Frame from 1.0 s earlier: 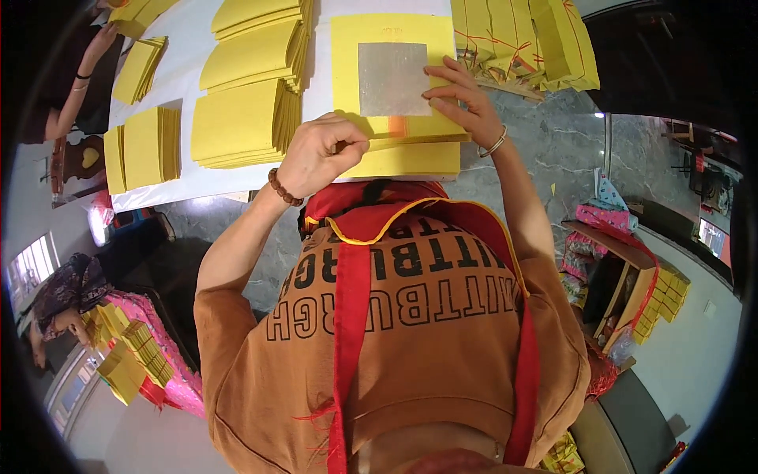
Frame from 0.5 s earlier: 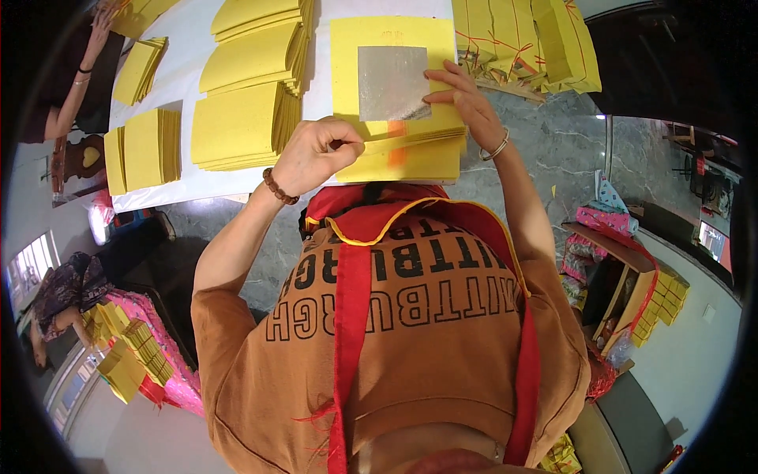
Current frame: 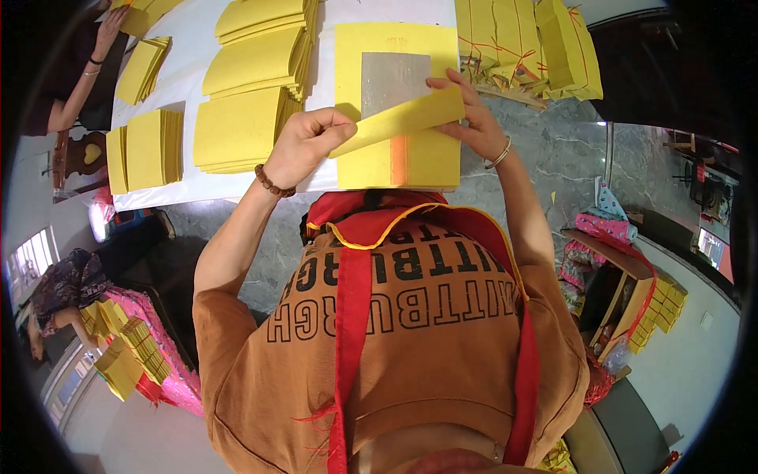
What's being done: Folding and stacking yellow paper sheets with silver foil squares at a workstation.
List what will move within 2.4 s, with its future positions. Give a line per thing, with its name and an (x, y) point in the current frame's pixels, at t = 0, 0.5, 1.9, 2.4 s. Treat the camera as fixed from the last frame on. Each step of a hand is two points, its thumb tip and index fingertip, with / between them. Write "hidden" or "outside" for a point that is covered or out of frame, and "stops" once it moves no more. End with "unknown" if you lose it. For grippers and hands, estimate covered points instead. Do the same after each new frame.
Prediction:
left hand: (349, 135)/(353, 137) (347, 146)/(360, 121) (351, 112)/(344, 123) (349, 110)/(341, 84)
right hand: (438, 128)/(427, 108) (449, 135)/(434, 120) (443, 118)/(450, 97) (443, 116)/(449, 96)

